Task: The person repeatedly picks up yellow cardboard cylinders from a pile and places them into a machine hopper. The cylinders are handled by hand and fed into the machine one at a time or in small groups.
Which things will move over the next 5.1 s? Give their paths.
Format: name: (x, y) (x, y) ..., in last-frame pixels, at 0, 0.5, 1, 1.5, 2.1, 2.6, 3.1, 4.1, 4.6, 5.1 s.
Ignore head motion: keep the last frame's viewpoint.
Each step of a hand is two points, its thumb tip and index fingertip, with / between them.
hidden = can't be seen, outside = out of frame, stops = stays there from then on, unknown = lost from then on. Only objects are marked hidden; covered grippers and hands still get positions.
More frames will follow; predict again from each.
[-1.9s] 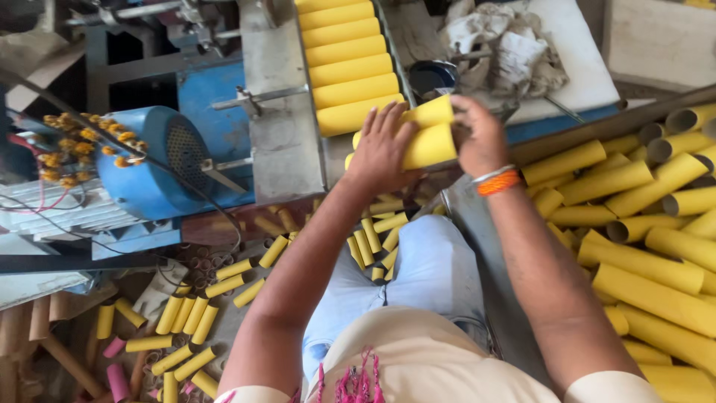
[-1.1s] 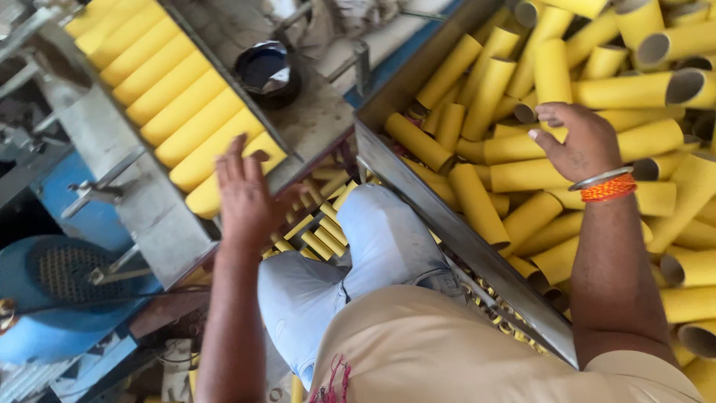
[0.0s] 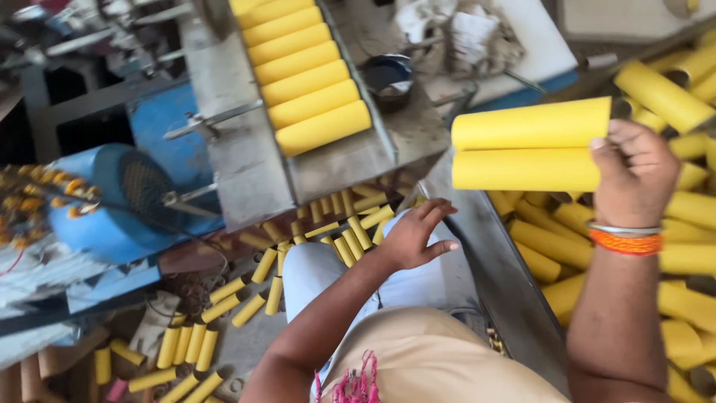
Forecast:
pair of yellow cardboard tubes: (529, 147) (428, 149) (377, 142) (332, 153) (310, 116) stops
pair of yellow cardboard tubes: hidden hidden hidden hidden (572, 163) (524, 180) (536, 125) (322, 149) (323, 144) (310, 82)
left hand: (457, 247)/(453, 211) (357, 214)/(338, 194) (357, 206)/(327, 176) (330, 188)/(310, 151) (510, 233)/(509, 188) (505, 232)/(504, 193) (445, 215)/(425, 174) (338, 190)/(323, 143) (313, 183)/(294, 146) (434, 220)/(431, 183)
right hand: (595, 142)/(607, 129) (477, 128)/(487, 103) (426, 111)/(429, 81) (440, 122)/(443, 105) (544, 187)/(556, 152) (534, 171)/(528, 167) (609, 116)/(615, 110) (358, 125)/(357, 102) (535, 136)/(539, 125) (474, 173)/(474, 167)

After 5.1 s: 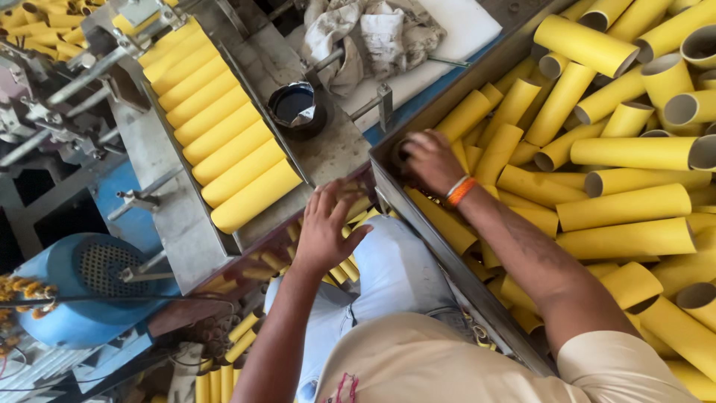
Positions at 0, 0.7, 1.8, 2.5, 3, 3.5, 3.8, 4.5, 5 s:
pair of yellow cardboard tubes: hidden (455, 126) (247, 181) (232, 183) (211, 165) stops
yellow cardboard tube: hidden hidden hidden hidden hidden hidden (446, 152) (265, 194) (213, 156)
yellow cardboard tube: hidden hidden hidden hidden hidden hidden (490, 208) (338, 239) (311, 206)
left hand: (370, 227)/(355, 193) (348, 248)/(332, 221) (276, 217)/(243, 189) (293, 214)/(261, 182) (389, 240)/(376, 207) (371, 250)/(359, 219) (355, 259)/(342, 226) (288, 207)/(269, 166) (332, 245)/(297, 190)
right hand: (413, 162)/(410, 156) (476, 110)/(489, 89) (267, 139)/(261, 125) (477, 159)/(479, 139) (446, 186)/(461, 176) (453, 187)/(461, 159) (480, 143)/(482, 145) (343, 165)/(353, 156) (320, 154)/(328, 150)

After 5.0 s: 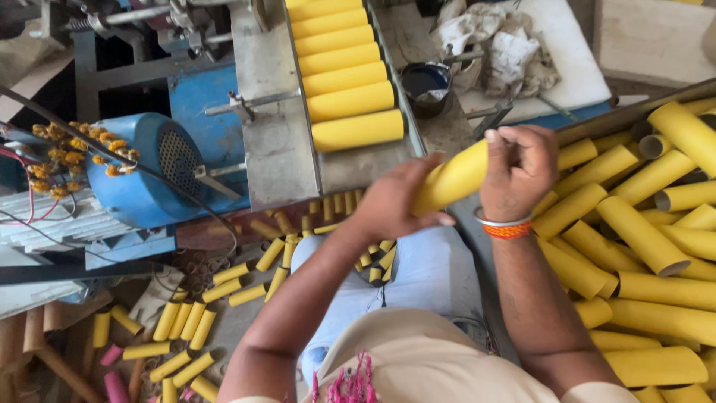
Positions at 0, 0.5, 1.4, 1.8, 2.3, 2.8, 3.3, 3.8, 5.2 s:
yellow cardboard tube: (456, 177) (363, 156) (358, 111) (358, 111) (358, 111) (358, 111) (358, 111) (358, 111) hidden
pair of yellow cardboard tubes: hidden hidden hidden hidden hidden (574, 130) (375, 133) (370, 139) (353, 87)
left hand: (439, 223)/(430, 161) (358, 178)/(368, 140) (477, 237)/(488, 205) (460, 235)/(463, 205) (451, 239)/(452, 210) (431, 208)/(424, 169) (375, 170)/(361, 128) (361, 181)/(350, 140) (419, 222)/(414, 189)
right hand: (492, 134)/(504, 134) (610, 191)/(623, 186) (509, 242)/(501, 212) (513, 241)/(504, 231) (515, 234)/(512, 229) (630, 118)/(635, 104) (398, 111)/(399, 99) (593, 209)/(612, 199) outside

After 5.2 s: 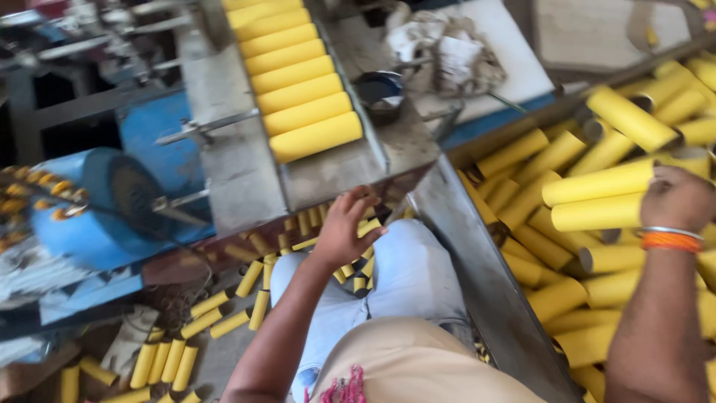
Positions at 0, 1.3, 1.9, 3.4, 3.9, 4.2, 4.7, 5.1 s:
pair of yellow cardboard tubes: (601, 197) (312, 146) (298, 106) (298, 106) (298, 106) (298, 106) (298, 106) hidden
pair of yellow cardboard tubes: hidden hidden hidden (370, 125) (322, 156) (314, 147) (309, 116) (309, 116)
left hand: (386, 230)/(376, 198) (313, 177)/(302, 152) (433, 231)/(437, 204) (366, 193)/(348, 151) (314, 196)/(299, 161) (339, 192)/(327, 155) (483, 263)/(490, 220) (472, 258)/(481, 221)
right hand: (657, 177)/(655, 171) (402, 142)/(402, 120) (523, 189)/(541, 163) (408, 102)/(409, 80) (374, 130)/(374, 122) (517, 170)/(524, 160) (456, 195)/(461, 171) (433, 192)/(422, 185)

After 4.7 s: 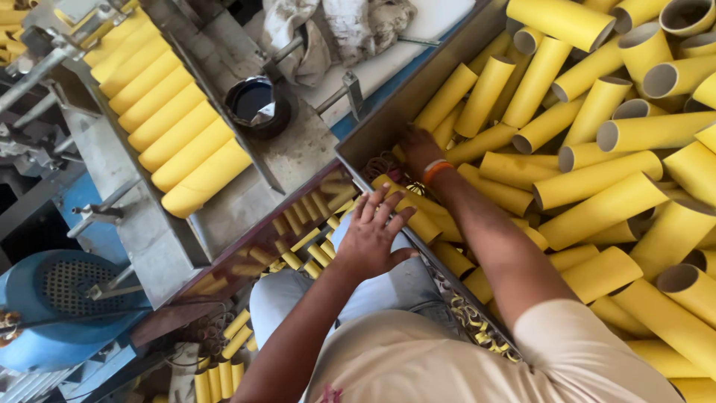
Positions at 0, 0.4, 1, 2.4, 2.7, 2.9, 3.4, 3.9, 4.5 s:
pair of yellow cardboard tubes: hidden hidden (419, 162) (198, 183) stops
pair of yellow cardboard tubes: hidden hidden hidden (509, 95) (509, 95) (483, 107) (482, 125) (295, 167) (219, 205)
left hand: (419, 254)/(413, 206) (409, 250)/(405, 209) (394, 258)/(388, 216) (384, 234)/(372, 193) (430, 253)/(422, 210) (432, 255)/(427, 214) (439, 242)/(434, 200) (324, 244)/(278, 225) (240, 224)/(221, 203)
right hand: (406, 165)/(401, 139) (376, 174)/(364, 169) (470, 135)/(464, 129) (483, 171)/(486, 147) (481, 148)/(474, 147) (493, 81)/(499, 58) (521, 101)/(524, 97) (371, 107)/(374, 94) (249, 168)/(238, 159)

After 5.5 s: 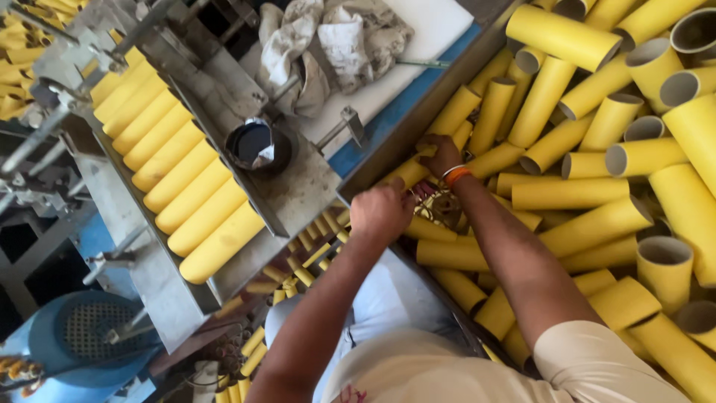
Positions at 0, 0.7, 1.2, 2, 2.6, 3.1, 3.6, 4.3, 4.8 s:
pair of yellow cardboard tubes: (409, 174) (440, 165) (360, 197) (226, 247) (193, 231) stops
yellow cardboard tube: hidden hidden hidden hidden (396, 192) (408, 173) (397, 180) (207, 298) (184, 277)
yellow cardboard tube: hidden hidden hidden hidden hidden hidden hidden (363, 224) (241, 271)
left hand: (414, 197)/(400, 190) (415, 191)/(402, 178) (331, 281)/(273, 259) (239, 276)/(225, 255) (405, 260)/(397, 235) (444, 210)/(438, 192) (397, 198)/(407, 184) (179, 322)/(172, 303) (152, 327)/(129, 321)
right hand: (419, 161)/(419, 144) (480, 137)/(475, 125) (402, 170)/(404, 146) (309, 188)/(307, 175) (454, 219)/(439, 191) (459, 225)/(447, 200) (458, 196)/(447, 173) (379, 219)/(401, 168) (245, 259)/(250, 213)

